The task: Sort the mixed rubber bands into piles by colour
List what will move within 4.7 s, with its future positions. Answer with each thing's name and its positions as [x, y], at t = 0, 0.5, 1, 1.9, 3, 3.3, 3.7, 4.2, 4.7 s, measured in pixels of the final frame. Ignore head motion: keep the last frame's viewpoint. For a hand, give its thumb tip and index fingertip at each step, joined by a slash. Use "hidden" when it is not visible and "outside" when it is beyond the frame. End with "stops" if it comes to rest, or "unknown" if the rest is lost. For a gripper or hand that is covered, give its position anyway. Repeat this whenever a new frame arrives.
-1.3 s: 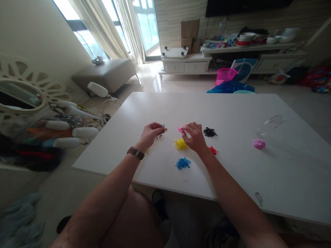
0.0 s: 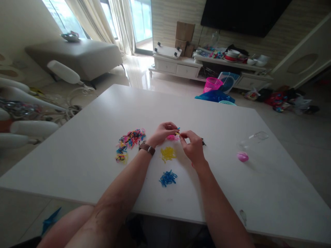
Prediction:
left hand: [179, 132]/[177, 130] [180, 133]/[179, 132] [181, 136]/[180, 134] [179, 134]/[178, 130] [178, 129]/[176, 127] [178, 128]/[176, 127] [138, 131]/[140, 130] [140, 133]/[140, 134] [137, 128]/[138, 129]
right hand: [182, 136]/[179, 138] [174, 145]/[172, 148] [183, 134]/[182, 135] [169, 156]/[175, 157] [199, 138]/[198, 136] [196, 136]/[195, 135] [192, 136]/[190, 134] [190, 137]/[188, 136] [189, 137]/[187, 137]

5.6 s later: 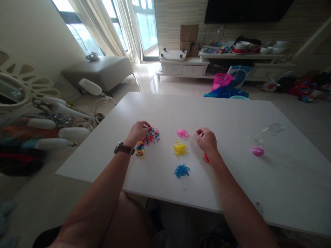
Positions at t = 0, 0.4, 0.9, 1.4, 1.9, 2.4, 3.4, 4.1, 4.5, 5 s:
small bunch of mixed rubber bands: [149, 129] [150, 128] [151, 128] [152, 128] [153, 128] [153, 129] [177, 141] [177, 138] [176, 138] [178, 142]
left hand: [150, 129]/[151, 129] [151, 130]/[151, 130] [152, 130]/[151, 129] [155, 130]/[153, 129] [158, 129]/[155, 128] [153, 128]/[155, 124] [180, 136]/[179, 137] [177, 135]/[178, 135] [178, 135]/[178, 136] [182, 141]/[180, 139]
right hand: [197, 133]/[196, 135] [197, 134]/[196, 135] [196, 134]/[195, 135] [196, 134]/[195, 136] [195, 134]/[195, 136] [195, 135]/[195, 136] [181, 140]/[180, 141] [209, 132]/[208, 132] [208, 133]/[208, 133] [180, 141]/[178, 139]

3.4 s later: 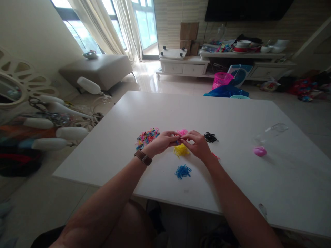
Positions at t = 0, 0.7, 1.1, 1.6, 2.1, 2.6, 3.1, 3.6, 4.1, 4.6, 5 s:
small bunch of mixed rubber bands: [178, 141] [178, 138] [177, 138] [180, 142] [180, 145] [180, 145] [178, 146] [182, 149] [179, 145] [180, 145] [182, 147]
red rubber band: hidden hidden hidden hidden [197, 141] [207, 149] hidden hidden hidden hidden hidden
left hand: [181, 137]/[180, 137] [178, 135]/[179, 135] [179, 135]/[179, 136] [184, 142]/[181, 139] [184, 143]/[180, 142] [184, 144]/[182, 143] [182, 137]/[183, 141] [185, 148]/[186, 142] [183, 142]/[180, 140] [184, 143]/[181, 140] [185, 148]/[184, 143]
right hand: [182, 140]/[182, 142] [210, 132]/[209, 132] [209, 133]/[209, 133] [182, 142]/[180, 139] [197, 141]/[197, 141] [210, 149]/[209, 150] [198, 140]/[196, 141] [183, 146]/[182, 145] [188, 139]/[189, 141] [188, 136]/[186, 134] [181, 143]/[180, 143]

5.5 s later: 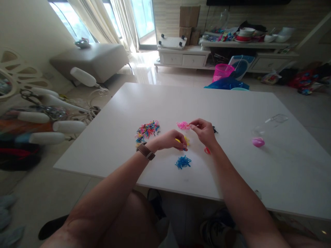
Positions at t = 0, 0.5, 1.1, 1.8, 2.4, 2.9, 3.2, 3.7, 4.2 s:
blue rubber band: [186, 150] [187, 161] hidden hidden hidden hidden hidden hidden hidden
left hand: [188, 150]/[186, 147] [188, 162]/[188, 160] [181, 135]/[179, 133] [178, 126]/[177, 124] [172, 127]/[174, 124] [147, 127]/[149, 124] [147, 137]/[149, 134] [151, 136]/[153, 132] [153, 134]/[157, 133]
right hand: [190, 125]/[189, 126] [190, 125]/[189, 126] [193, 123]/[193, 124] [197, 121]/[196, 122] [221, 144]/[221, 145] [224, 146]/[222, 149] stops

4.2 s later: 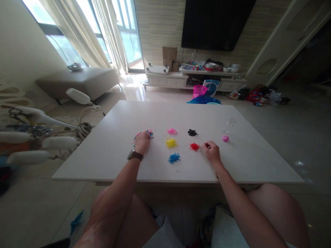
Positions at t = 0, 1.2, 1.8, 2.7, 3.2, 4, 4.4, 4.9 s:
small bunch of mixed rubber bands: hidden [145, 137] [165, 142] [173, 145] [172, 144] [172, 144] [174, 145] [176, 146]
left hand: [148, 141]/[150, 140] [144, 142]/[147, 139] [164, 144]/[167, 142] [172, 148]/[176, 145] [171, 146]/[175, 146] [173, 145]/[174, 144] [176, 147]/[176, 145] [176, 148]/[179, 146]
right hand: [204, 144]/[204, 147] [205, 144]/[205, 148] [198, 148]/[197, 151] [200, 143]/[199, 145] [202, 144]/[202, 147] [202, 145]/[202, 147] [189, 150]/[188, 149] [180, 149]/[179, 149]

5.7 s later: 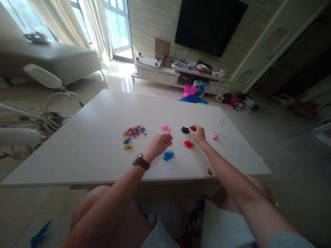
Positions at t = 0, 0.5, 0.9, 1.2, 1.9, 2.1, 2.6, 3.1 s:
left hand: [171, 143]/[173, 142] [171, 140]/[170, 138] [171, 139]/[169, 138] [169, 137]/[168, 136] [160, 131]/[162, 131] [162, 129]/[163, 128] [159, 136]/[163, 132] [161, 136]/[167, 132]
right hand: [189, 129]/[189, 129] [177, 133]/[177, 134] [171, 139]/[171, 138] [173, 136]/[173, 135] [187, 150]/[184, 149] stops

